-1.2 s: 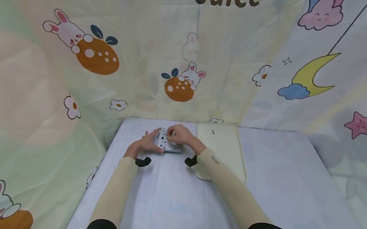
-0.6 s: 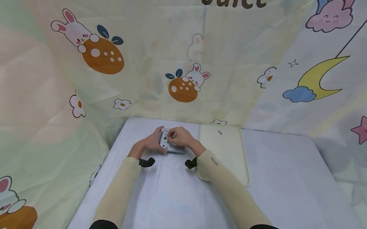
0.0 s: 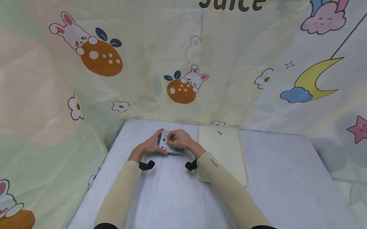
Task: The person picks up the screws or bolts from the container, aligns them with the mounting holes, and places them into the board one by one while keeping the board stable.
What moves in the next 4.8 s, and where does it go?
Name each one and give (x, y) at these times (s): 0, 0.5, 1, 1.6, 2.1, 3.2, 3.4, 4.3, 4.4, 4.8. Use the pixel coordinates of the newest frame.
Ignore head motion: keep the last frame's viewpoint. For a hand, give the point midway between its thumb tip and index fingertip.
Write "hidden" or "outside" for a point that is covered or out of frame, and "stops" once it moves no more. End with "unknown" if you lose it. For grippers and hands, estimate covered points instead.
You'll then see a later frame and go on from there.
small silver screw: (220, 133) (220, 133) (220, 133) (220, 133) (220, 132) (220, 133) (218, 131) (177, 130) (175, 130) (169, 131)
right hand: (169, 142) (173, 141) (199, 135) (220, 132) (223, 133) (222, 134) (218, 133) (179, 130) (176, 130) (170, 131)

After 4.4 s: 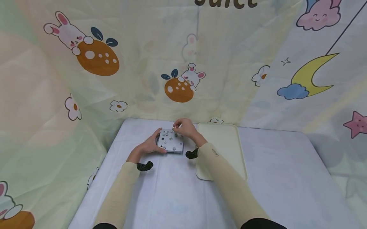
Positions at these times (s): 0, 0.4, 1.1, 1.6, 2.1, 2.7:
small silver screw: (173, 129) (167, 130) (164, 131) (164, 131) (165, 131) (168, 133)
right hand: (174, 129) (168, 130) (165, 130) (164, 130) (165, 130) (172, 128)

